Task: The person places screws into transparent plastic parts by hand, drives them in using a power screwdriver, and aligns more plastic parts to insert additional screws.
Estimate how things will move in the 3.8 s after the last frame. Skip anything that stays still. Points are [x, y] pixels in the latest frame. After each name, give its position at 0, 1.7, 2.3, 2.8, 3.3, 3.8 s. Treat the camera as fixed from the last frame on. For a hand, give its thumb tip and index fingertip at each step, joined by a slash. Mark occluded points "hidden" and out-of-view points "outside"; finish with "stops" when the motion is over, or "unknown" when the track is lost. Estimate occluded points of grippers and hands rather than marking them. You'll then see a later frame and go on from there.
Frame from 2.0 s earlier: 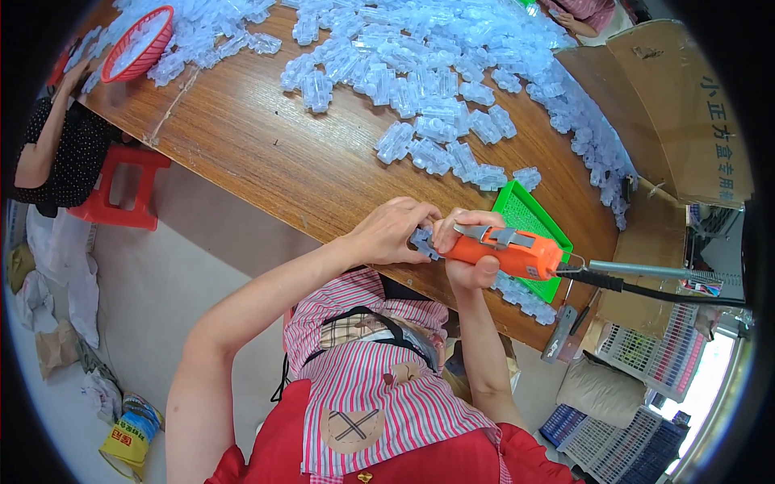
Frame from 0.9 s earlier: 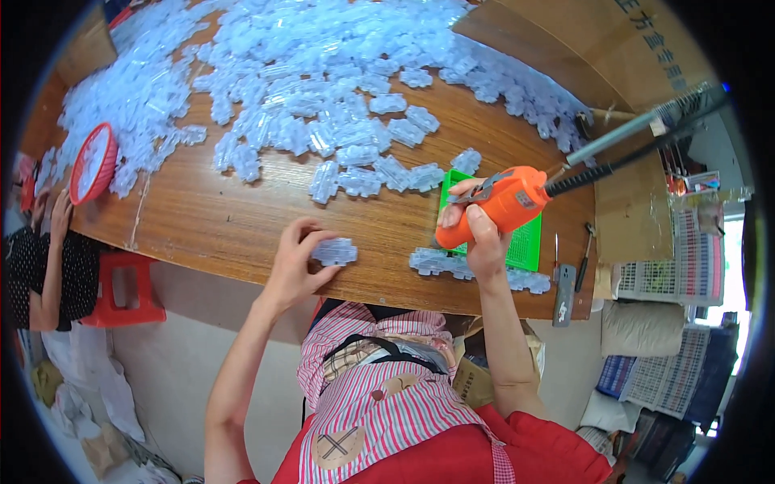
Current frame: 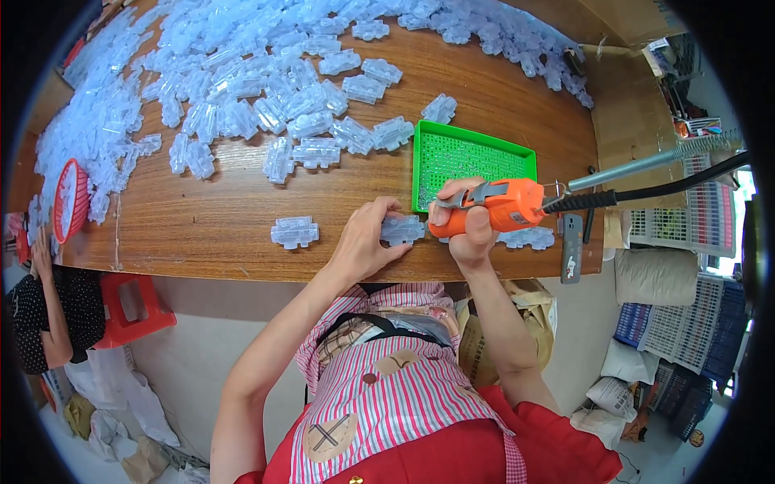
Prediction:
orange power screwdriver: [490, 207] [467, 244] [449, 221] [441, 222] [551, 209] [540, 224]
transparent plastic part: [402, 229] [399, 229] [392, 229] [391, 234] [357, 218] [357, 218]
transparent plastic part: [449, 228] [449, 228] [449, 228] [449, 228] [449, 228] [428, 240]
left hand: [403, 245]/[396, 205] [411, 244]/[401, 209] [412, 243]/[399, 211] [413, 243]/[403, 214] [406, 248]/[413, 218] [425, 257]/[435, 226]
right hand: [477, 214]/[443, 193] [438, 272]/[413, 229] [437, 241]/[397, 211] [418, 247]/[394, 210] [540, 206]/[507, 188] [526, 230]/[493, 202]

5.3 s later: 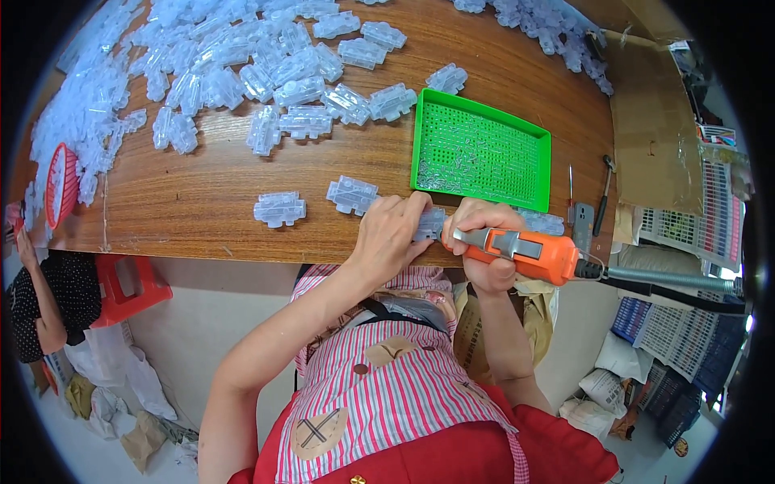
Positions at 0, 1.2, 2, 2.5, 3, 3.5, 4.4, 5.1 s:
orange power screwdriver: [518, 250] [505, 237] [482, 233] [597, 208] [594, 219] [545, 236] [541, 238] [510, 266]
transparent plastic part: [427, 223] [416, 228] [371, 218] [343, 212] stops
transparent plastic part: [491, 220] [491, 220] [491, 220] [491, 220] [485, 217] [427, 221] stops
left hand: [425, 241]/[426, 208] [420, 246]/[423, 194] [420, 240]/[420, 203] [448, 237]/[455, 208] [461, 231]/[473, 207] [421, 241]/[417, 192] [425, 241]/[420, 199] [427, 237]/[423, 200]
right hand: [507, 272]/[459, 223] [488, 264]/[433, 211] [462, 260]/[423, 208] [585, 199]/[559, 174] [586, 219]/[555, 185] [545, 254]/[496, 202] [538, 268]/[484, 214] [487, 274]/[458, 229]

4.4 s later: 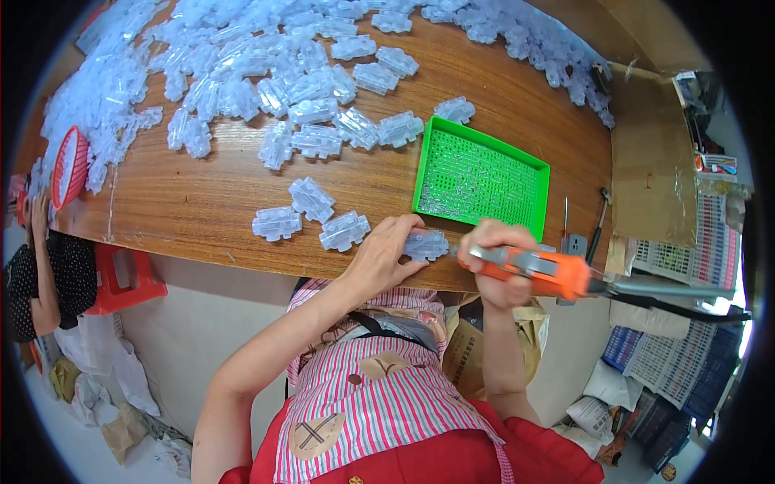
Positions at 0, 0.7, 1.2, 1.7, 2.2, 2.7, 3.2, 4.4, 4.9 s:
orange power screwdriver: [530, 267] [500, 293] [503, 281] [471, 278] [584, 236] [618, 252] [561, 266] [566, 292] [544, 289]
transparent plastic part: hidden hidden hidden hidden hidden [524, 253] [470, 254] stops
left hand: [421, 263]/[419, 222] [423, 259]/[422, 223] [422, 261]/[419, 226] [423, 259]/[419, 223] [410, 252]/[418, 221] [508, 262]/[511, 246] [460, 272]/[474, 239] [457, 267]/[460, 239] [458, 264]/[460, 238]
right hand: [526, 295]/[479, 242] [477, 299]/[453, 255] [510, 316]/[457, 248] [452, 301]/[425, 247] [591, 249]/[537, 199] [626, 252]/[593, 219] [551, 267]/[522, 232] [561, 304]/[523, 255] [533, 303]/[502, 258]

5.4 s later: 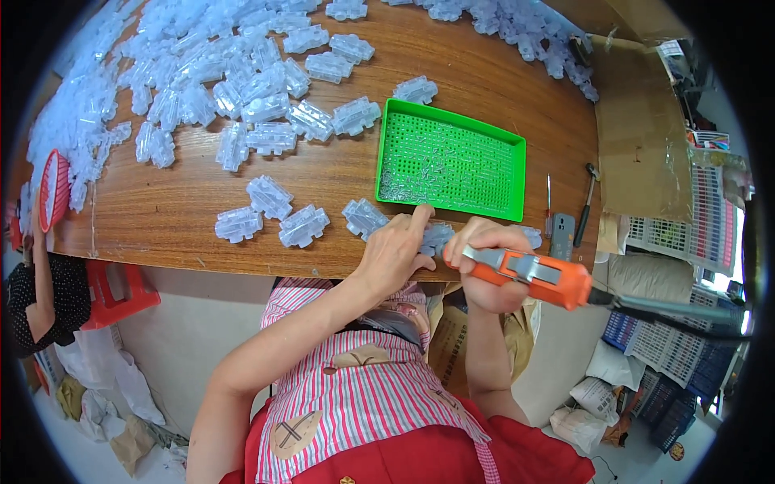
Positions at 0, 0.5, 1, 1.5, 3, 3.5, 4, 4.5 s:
orange power screwdriver: [528, 272] [499, 268] [503, 234] [584, 193] [522, 258] [522, 264] [512, 281] [509, 260]
transparent plastic part: [436, 238] [433, 233] [394, 227] [355, 221] stops
transparent plastic part: [528, 237] [528, 237] [528, 237] [528, 237] [423, 235] stops
left hand: [429, 260]/[428, 214] [430, 252]/[426, 216] [426, 251]/[423, 220] [451, 260]/[461, 227] [413, 257]/[409, 213] [416, 255]/[414, 218] stops
right hand: [522, 300]/[471, 234] [464, 266]/[448, 241] [498, 261]/[459, 209] [602, 192]/[596, 175] [521, 280]/[476, 228] [527, 304]/[473, 243] [496, 305]/[452, 247] [509, 305]/[450, 244]

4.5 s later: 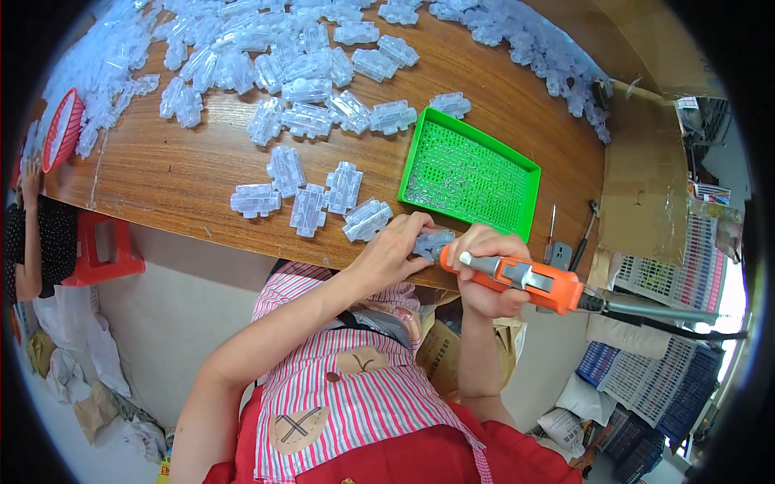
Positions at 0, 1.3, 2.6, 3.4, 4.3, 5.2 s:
orange power screwdriver: [516, 275] [557, 160] [548, 36] stops
transparent plastic part: [434, 243] [303, 294] hidden hidden hidden hidden
transparent plastic part: [308, 120] [308, 120] [308, 120] [308, 120] [308, 120] [323, 176]
transparent plastic part: [349, 111] [349, 111] [349, 111] [349, 111] [349, 111] [389, 216]
left hand: [427, 262]/[428, 224] [320, 289]/[352, 250] [250, 181]/[231, 155] [437, 373]/[464, 365] outside [314, 196]/[319, 154]
right hand: [525, 310]/[472, 249] [519, 167]/[548, 145] [395, 330]/[436, 306] [450, 349]/[444, 325] [355, 142]/[374, 105] [396, 239]/[408, 201]

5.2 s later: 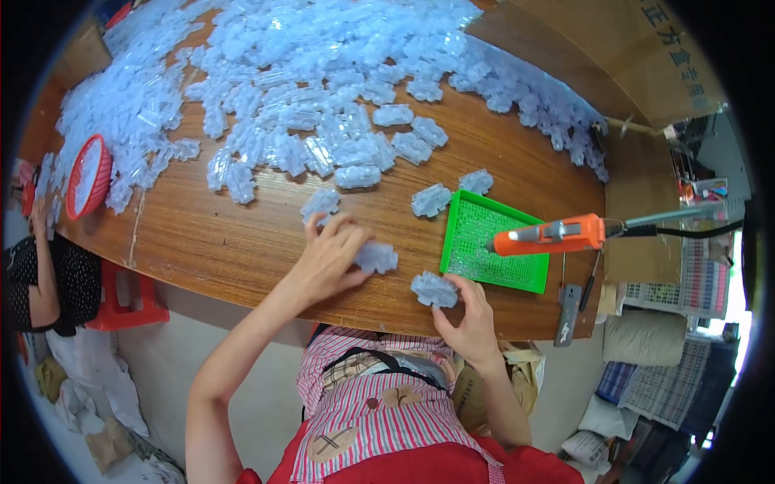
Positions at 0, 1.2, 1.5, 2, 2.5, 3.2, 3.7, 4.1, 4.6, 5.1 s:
transparent plastic part: [321, 204] [339, 274] [359, 292] [353, 294] [365, 290] [367, 286] stops
transparent plastic part: [375, 257] [410, 292] stops
transparent plastic part: [434, 289] [449, 299] stops
transparent plastic part: [431, 200] [417, 204] [444, 240] [448, 275] [482, 303] [477, 307] stops
transparent plastic part: [476, 183] [476, 183] [476, 183] [476, 183] [476, 183] [478, 180] [460, 174] [423, 178] [391, 213] [397, 220]
transparent plastic part: [357, 177] [357, 177] [357, 177] [357, 177] [357, 177] [357, 177] [357, 180] [350, 203] [325, 228] [315, 244]
left hand: [363, 271]/[369, 236] [334, 292]/[329, 243] [345, 309]/[358, 264] [435, 304]/[436, 270] [359, 307]/[369, 265] [389, 307]/[397, 271] [344, 195]/[338, 170] [348, 227]/[335, 192] [315, 255]/[320, 216] [315, 268]/[299, 222]
right hand: [438, 306]/[448, 275] [435, 221]/[434, 208] [459, 255]/[459, 249] [467, 287]/[459, 279] [491, 302]/[490, 293] [459, 209]/[463, 189] [444, 179]/[478, 148] [411, 196]/[430, 144] [399, 233]/[400, 183] [399, 238]/[394, 207]

